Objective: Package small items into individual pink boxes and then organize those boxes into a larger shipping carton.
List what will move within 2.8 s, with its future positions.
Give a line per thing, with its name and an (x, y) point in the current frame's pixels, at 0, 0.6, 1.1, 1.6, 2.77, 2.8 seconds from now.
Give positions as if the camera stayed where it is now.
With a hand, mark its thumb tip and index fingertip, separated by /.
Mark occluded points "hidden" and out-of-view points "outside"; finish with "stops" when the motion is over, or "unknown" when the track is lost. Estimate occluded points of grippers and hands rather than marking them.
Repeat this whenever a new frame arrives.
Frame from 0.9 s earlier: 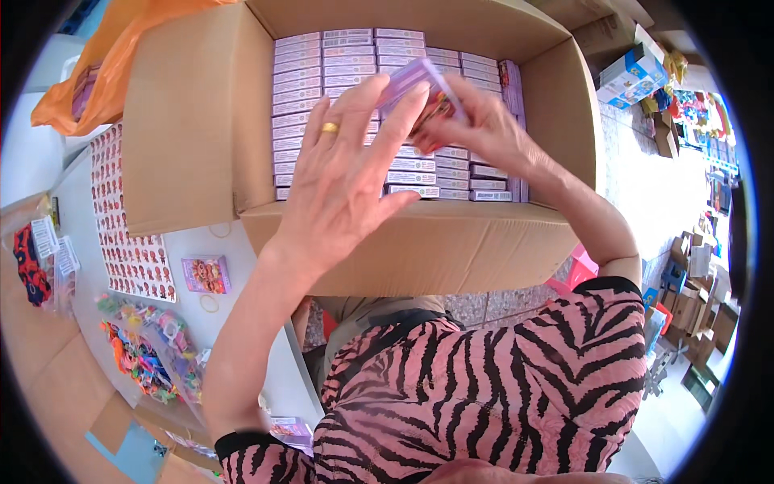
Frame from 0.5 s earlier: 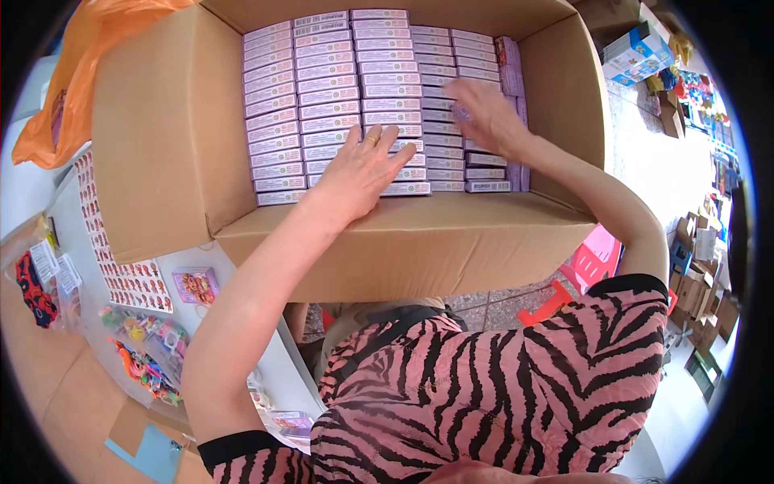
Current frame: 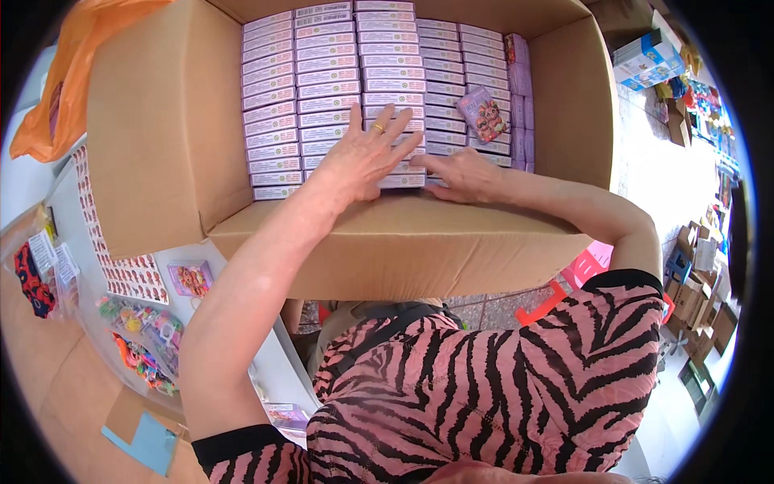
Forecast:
small pink-purple printed box: (483, 115) (483, 115) (483, 115) (476, 112) (427, 184) (418, 188)
right hand: (432, 193)/(418, 169) (424, 189)/(429, 164) (413, 181)/(416, 167) (478, 126)/(484, 91) (457, 179)/(443, 152) (448, 190)/(429, 164)

